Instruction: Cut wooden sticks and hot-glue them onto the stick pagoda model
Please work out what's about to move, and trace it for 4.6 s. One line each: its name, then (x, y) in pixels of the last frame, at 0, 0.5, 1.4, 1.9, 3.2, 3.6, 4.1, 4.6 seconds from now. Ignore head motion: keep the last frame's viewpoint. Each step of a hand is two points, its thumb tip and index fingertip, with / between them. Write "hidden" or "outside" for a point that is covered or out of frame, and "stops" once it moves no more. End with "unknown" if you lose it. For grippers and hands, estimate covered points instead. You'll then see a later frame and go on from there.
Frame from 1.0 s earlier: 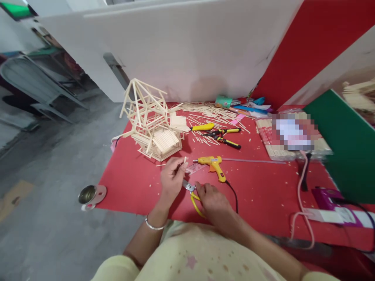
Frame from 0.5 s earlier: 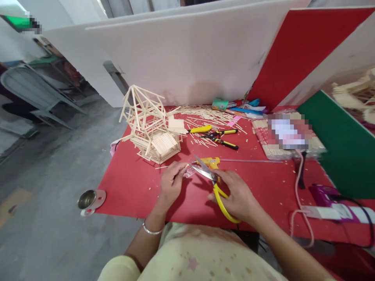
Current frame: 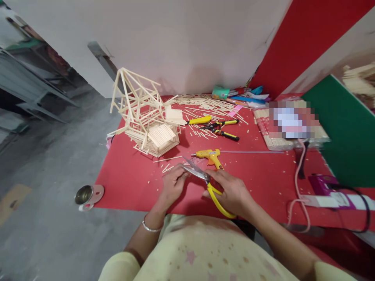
scissors with yellow and red handles: (210, 183) (209, 198) (210, 205) (210, 197) (201, 183) stops
yellow hot glue gun: (211, 156) (211, 156) (211, 156) (211, 156) (231, 131) (216, 118) (194, 112) (183, 112)
short wooden stick: (186, 173) (188, 185) (185, 189) (188, 186) (175, 134) stops
left hand: (187, 172)/(191, 177) (189, 183)/(193, 188) (188, 189)/(188, 197) (188, 187)/(190, 190) (180, 137)/(179, 142) stops
right hand: (204, 192)/(205, 172) (204, 204)/(204, 193) (203, 210)/(204, 193) (206, 199)/(208, 184) (227, 146)/(235, 147) (215, 134)/(223, 135) (192, 124)/(204, 109) (189, 120)/(193, 109)

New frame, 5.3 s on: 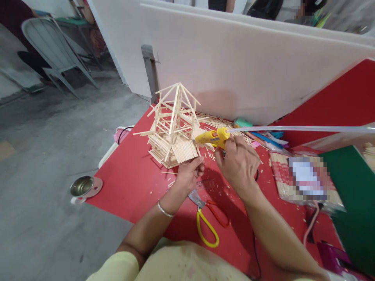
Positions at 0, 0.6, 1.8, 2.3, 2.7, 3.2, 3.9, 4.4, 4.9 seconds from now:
yellow hot glue gun: (214, 138) (215, 138) (215, 138) (216, 140) (217, 141) (218, 144) (222, 146) (228, 144) (225, 143)
right hand: (221, 147)/(226, 137) (222, 147)/(225, 138) (222, 148)/(226, 140) (224, 150)/(228, 142) (226, 151)/(229, 142) (227, 155)/(230, 144) (226, 157)/(235, 149) (227, 156)/(240, 147) (225, 154)/(237, 146)

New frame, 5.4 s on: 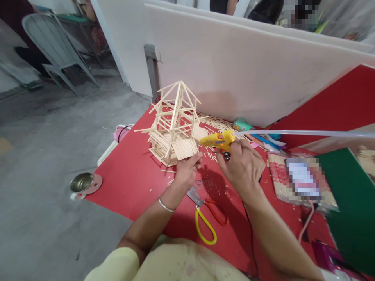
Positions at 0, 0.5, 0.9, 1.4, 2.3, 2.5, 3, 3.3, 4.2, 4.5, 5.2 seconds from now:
right hand: (222, 150)/(231, 140) (221, 150)/(229, 139) (221, 150)/(229, 140) (221, 150)/(228, 139) (221, 150)/(228, 139) (221, 149)/(228, 139) (221, 150)/(229, 139) (223, 150)/(231, 138) (221, 147)/(225, 135) stops

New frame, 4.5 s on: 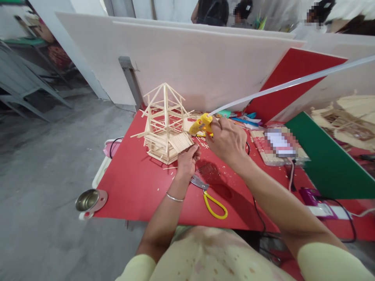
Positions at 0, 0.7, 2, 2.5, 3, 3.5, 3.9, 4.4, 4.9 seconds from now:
yellow hot glue gun: (203, 124) (202, 124) (202, 124) (202, 124) (202, 124) (225, 134) (267, 161) (226, 163) (226, 163)
right hand: (210, 130)/(211, 119) (209, 130)/(209, 118) (210, 131)/(210, 119) (210, 130)/(210, 119) (210, 131)/(211, 120) (230, 145)/(237, 131) (260, 171)/(273, 173) (227, 169)/(233, 168) (205, 147)/(205, 147)

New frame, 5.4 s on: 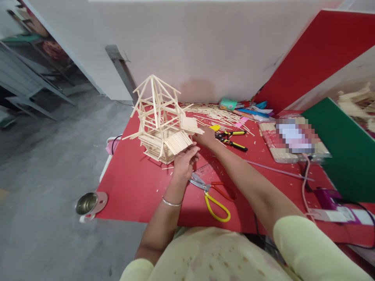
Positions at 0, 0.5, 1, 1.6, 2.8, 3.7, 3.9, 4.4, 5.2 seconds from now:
yellow hot glue gun: (231, 163) (231, 163) (231, 163) (231, 163) (231, 163) (231, 163) (231, 163) (231, 163) (238, 158)
short wooden stick: hidden (207, 140) (219, 160) (180, 166) (168, 150) (169, 150) (169, 150) (169, 149) (170, 161)
left hand: (199, 149)/(196, 144) (202, 151)/(198, 148) (221, 163)/(218, 164) (182, 166)/(184, 164) (171, 149)/(169, 157) (172, 149)/(170, 155) (172, 149)/(169, 154) (172, 149)/(170, 154) (176, 165)/(172, 168)
right hand: (193, 135)/(197, 132) (207, 142)/(208, 143) (221, 153)/(218, 152) (185, 176)/(182, 174) (177, 158)/(178, 159) stops

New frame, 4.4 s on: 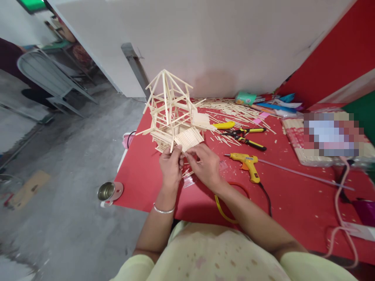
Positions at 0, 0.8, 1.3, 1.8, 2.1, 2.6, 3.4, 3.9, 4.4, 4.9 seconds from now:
yellow hot glue gun: (246, 162) (254, 158) (262, 154) (203, 126) (197, 125) (196, 126) (245, 154) (257, 158) (298, 164) (270, 168)
short wooden stick: (179, 146) (180, 158) (181, 155) (179, 149) (178, 148) (178, 147) (208, 169) (224, 172) (214, 166) (209, 164)
left hand: (182, 146)/(180, 151) (185, 162)/(181, 164) (185, 161)/(183, 163) (184, 157)/(181, 159) (182, 154)/(181, 158) (181, 152)/(180, 155) (214, 169)/(216, 169) (223, 177)/(226, 176) (216, 171)/(212, 172) (211, 170)/(209, 166)

